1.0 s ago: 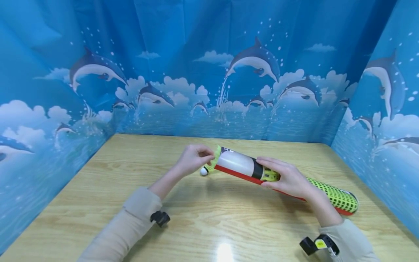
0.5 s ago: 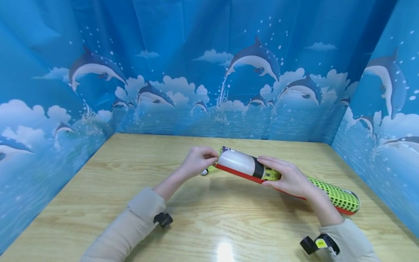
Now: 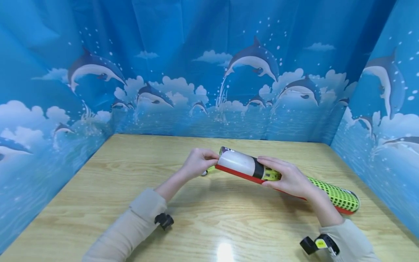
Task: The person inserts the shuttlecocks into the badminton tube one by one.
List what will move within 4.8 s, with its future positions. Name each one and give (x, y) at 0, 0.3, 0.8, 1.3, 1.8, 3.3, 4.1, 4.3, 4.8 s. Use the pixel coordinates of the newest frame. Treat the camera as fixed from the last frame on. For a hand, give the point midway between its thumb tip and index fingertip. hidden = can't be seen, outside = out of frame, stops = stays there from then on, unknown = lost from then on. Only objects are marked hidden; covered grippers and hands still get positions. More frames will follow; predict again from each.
yellow shuttlecock: (209, 170) (209, 170) (209, 170) (209, 170) (209, 170) (201, 172) (199, 162) (199, 160) (199, 157)
left hand: (219, 161) (219, 161) (216, 157) (210, 150) (214, 151) (200, 162) (191, 157) stops

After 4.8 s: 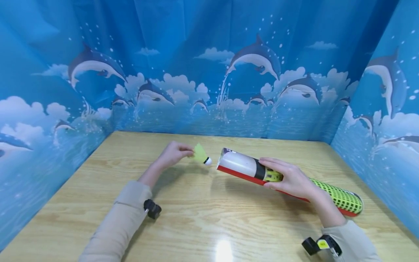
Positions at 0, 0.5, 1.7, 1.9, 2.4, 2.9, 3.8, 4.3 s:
yellow shuttlecock: (202, 155) (207, 152) (215, 155) (216, 155) (216, 156) (217, 156) (220, 156) hidden
left hand: (193, 152) (200, 151) (211, 155) (212, 157) (214, 159) (215, 158) (220, 160) (222, 161)

